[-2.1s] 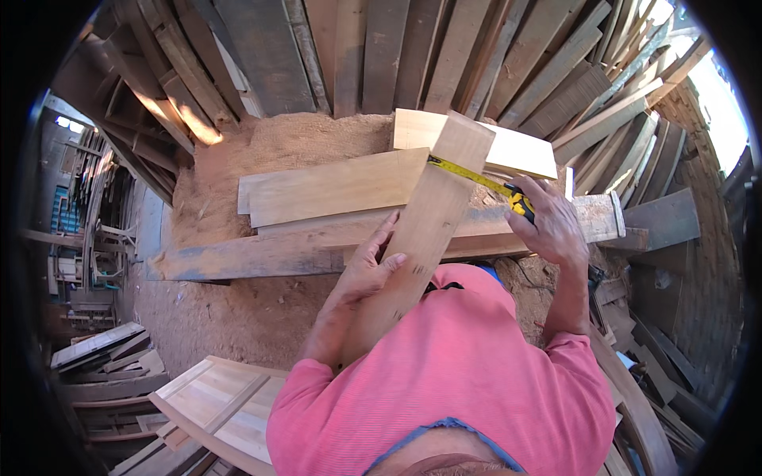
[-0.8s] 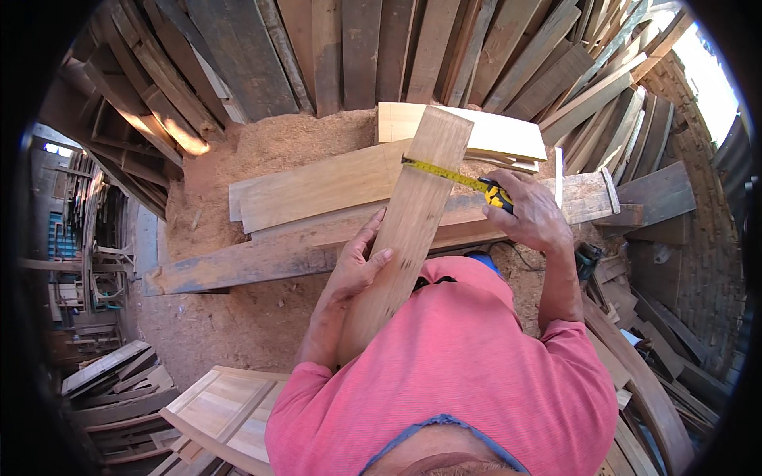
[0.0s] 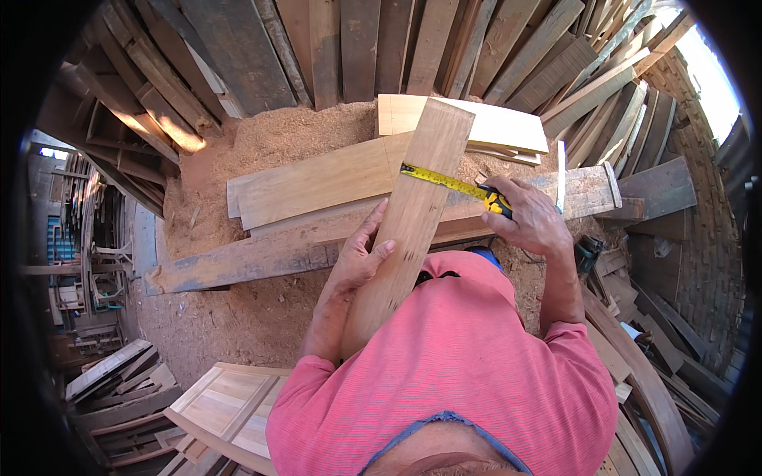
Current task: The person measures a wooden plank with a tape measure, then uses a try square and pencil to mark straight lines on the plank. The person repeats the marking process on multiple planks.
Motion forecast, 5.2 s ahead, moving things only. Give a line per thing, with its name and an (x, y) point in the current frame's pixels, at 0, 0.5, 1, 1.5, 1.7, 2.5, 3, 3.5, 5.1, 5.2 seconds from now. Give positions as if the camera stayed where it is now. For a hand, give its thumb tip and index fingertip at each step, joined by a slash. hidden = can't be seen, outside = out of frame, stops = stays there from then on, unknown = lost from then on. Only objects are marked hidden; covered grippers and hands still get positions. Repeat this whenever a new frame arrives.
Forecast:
light wooden plank with dark holes: (411, 220) (411, 218) (408, 219) (409, 219) (407, 221) (486, 232) (486, 224) (507, 226) (531, 146) (513, 146)
yellow and black tape measure: (497, 203) (498, 202) (488, 213) (489, 216) (506, 201) (576, 205) (574, 197) stops
dark pencil: (483, 187) (484, 185) (477, 198) (478, 201) (506, 189) (577, 201) (575, 216) hidden (504, 288) (519, 293)
left hand: (396, 244)/(385, 203) (396, 239)/(386, 200) (393, 237)/(382, 195) (394, 237)/(385, 197) (391, 235)/(385, 203) (465, 234)/(469, 243) (472, 224)/(488, 241) (484, 216)/(492, 242) (506, 180)/(530, 173) (501, 172)/(525, 161)
right hand: (487, 218)/(493, 189) (487, 216)/(493, 187) (483, 230)/(486, 197) (481, 232)/(486, 200) (497, 214)/(499, 190) (564, 201)/(578, 208) (567, 212)/(568, 218) (536, 236)/(509, 221) (484, 291)/(505, 284) (484, 291)/(504, 286)

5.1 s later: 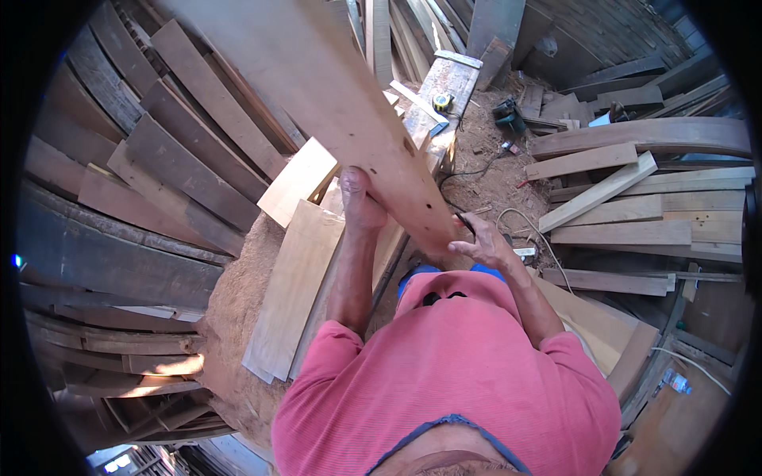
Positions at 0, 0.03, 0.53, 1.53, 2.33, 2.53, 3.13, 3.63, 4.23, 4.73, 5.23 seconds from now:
light wooden plank with dark holes: (351, 125) (341, 140) (338, 218) (311, 254) (334, 267) (361, 270) (424, 242) (410, 234) (413, 237) (407, 234) (405, 236)
dark pencil: (464, 223) (480, 211) (488, 217) (498, 179) (495, 196) (490, 180) hidden hidden hidden hidden hidden
left hand: (350, 173)/(367, 143) (339, 174)/(354, 141) (294, 225)/(309, 201) (276, 277)/(292, 246) (253, 345)/(253, 317) (267, 371)/(265, 346) (360, 361)/(351, 347) (348, 348)/(341, 342) (338, 360)/(339, 349) (335, 368)/(333, 354) (332, 370)/(329, 356)
right hand: (453, 242)/(463, 219) (454, 242)/(466, 220) (478, 247)/(490, 229) (480, 201)/(501, 192) (504, 161)/(487, 162) (502, 144)/(482, 143) (501, 94)/(477, 101) (483, 96)/(461, 108) (491, 97)/(463, 104) (477, 86)/(452, 94) (481, 86)/(456, 91)

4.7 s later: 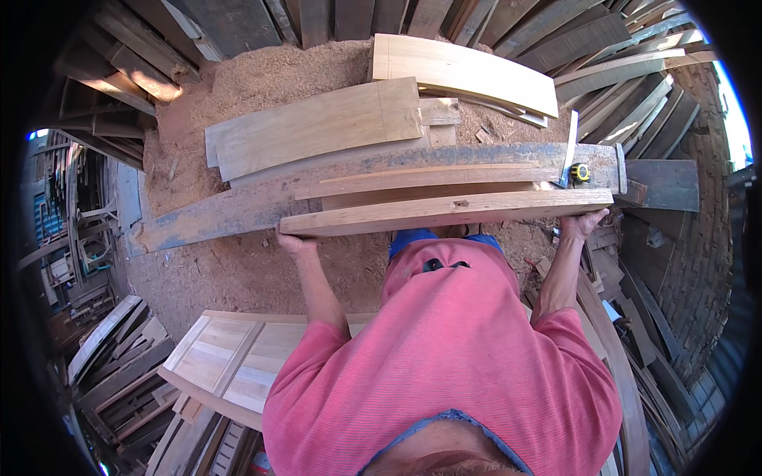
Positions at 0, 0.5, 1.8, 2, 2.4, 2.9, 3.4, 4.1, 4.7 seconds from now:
light wooden plank with dark holes: (452, 211) (451, 212) (453, 209) (451, 200) (433, 195) (429, 199) (436, 197) (443, 226) (453, 223)
left hand: (274, 223)/(285, 209) (271, 223)/(280, 209) (261, 227)/(274, 223) (270, 216)/(278, 206) (274, 212)/(271, 201) (262, 214)/(263, 192) (247, 208)/(255, 181) (244, 212)/(237, 197) (240, 230)/(243, 193)
right hand: (612, 210)/(594, 183) (614, 216)/(599, 187) (623, 212)/(607, 182) (618, 201)/(605, 177) (596, 195)/(586, 184) (598, 215)/(585, 196) (607, 218)/(591, 196) (611, 206)/(598, 184) (605, 204)/(596, 185)

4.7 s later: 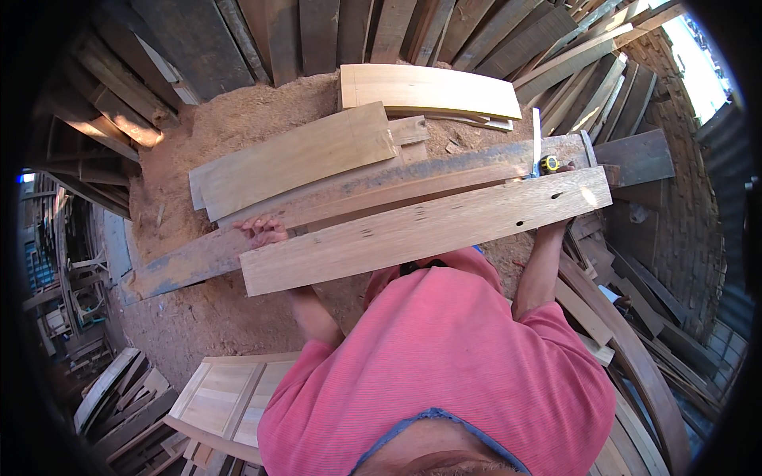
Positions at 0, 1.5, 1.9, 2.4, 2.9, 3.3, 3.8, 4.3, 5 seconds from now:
light wooden plank with dark holes: (435, 227) (452, 214) (446, 216) (438, 213) (430, 221) (424, 226) (411, 219) (408, 214) (406, 209)
dark pencil: hidden hidden hidden (539, 206) (532, 211) (541, 203) (524, 194) (525, 193) (528, 189)
left hand: (234, 259)/(235, 223) (298, 257)/(303, 241) (304, 263)/(301, 243) (296, 260)/(291, 244) (292, 255)/(292, 246) (284, 257)/(290, 247) (272, 246)/(281, 248) (268, 236)/(283, 237) (272, 233)/(273, 225)
right hand: (579, 187)/(567, 172) (592, 179)/(582, 159) (582, 182)/(573, 171) (568, 182)/(552, 174) (547, 188)/(538, 190) (522, 196)/(526, 205) (505, 189)/(511, 204) (511, 186)/(508, 200) (515, 185)/(512, 195)

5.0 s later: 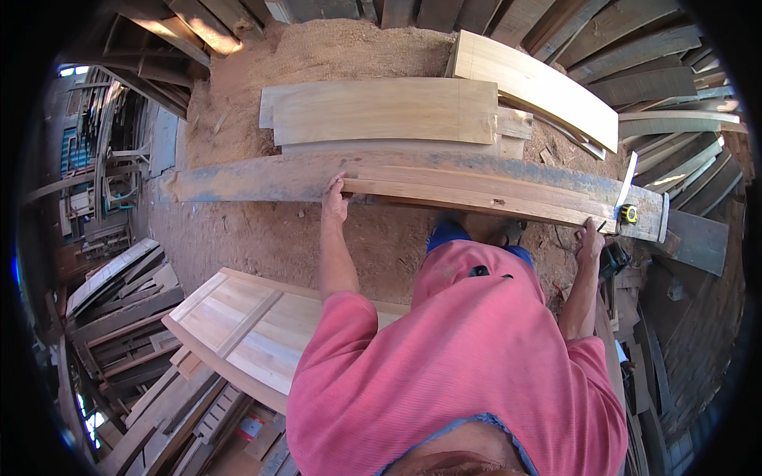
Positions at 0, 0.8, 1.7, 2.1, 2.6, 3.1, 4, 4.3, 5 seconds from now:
dark pencil: (601, 226) (595, 223) (514, 186) (511, 187) (535, 194) (589, 230) (609, 220) stops
left hand: (340, 177)/(342, 169) (452, 206)/(460, 167) (460, 219)/(461, 184) (458, 215)/(459, 184) (416, 199)/(401, 159) (448, 214)/(454, 183) (484, 197)/(483, 198) (485, 200)/(485, 200) (417, 184)/(407, 187)
right hand: (591, 216)/(584, 224) (589, 214)/(578, 224) (509, 210)/(522, 172) (510, 212)/(514, 179) (527, 214)/(543, 189) (581, 221)/(577, 229) (603, 215)/(597, 215) stops

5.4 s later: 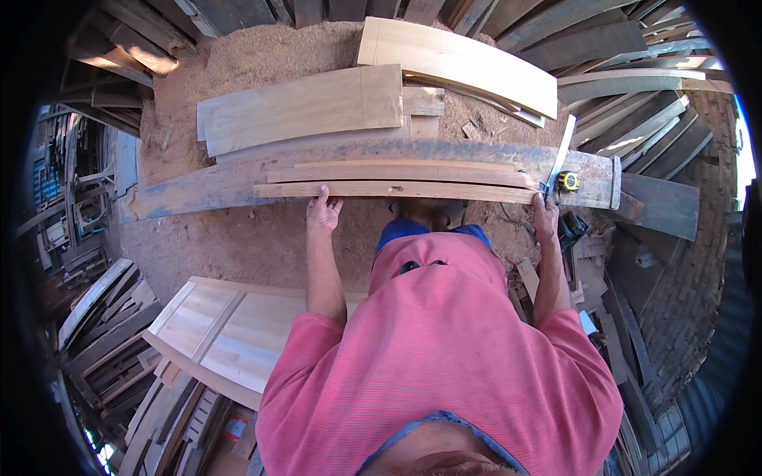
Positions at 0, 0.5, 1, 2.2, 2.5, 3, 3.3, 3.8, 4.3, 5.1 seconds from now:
dark pencil: (547, 193) (544, 213) (544, 213) (546, 197) (544, 200) (550, 199) (546, 200) (521, 216) hidden hidden
left hand: (324, 184)/(321, 181) (321, 207)/(318, 198) (320, 208)/(319, 200) (322, 186)/(320, 187) (360, 199)/(351, 201) (396, 219)/(391, 184) (395, 215)/(390, 186) (381, 205)/(389, 183) (351, 190)/(374, 175) (357, 186)/(378, 171)
right hand: (539, 191)/(531, 195) (535, 211)/(536, 200) (535, 211)/(535, 200) (538, 194)/(529, 201) (537, 193)/(530, 195) (543, 197)/(537, 197) (538, 191)/(529, 196) (513, 215)/(509, 220) (426, 245)/(431, 245) (421, 265)/(421, 269)

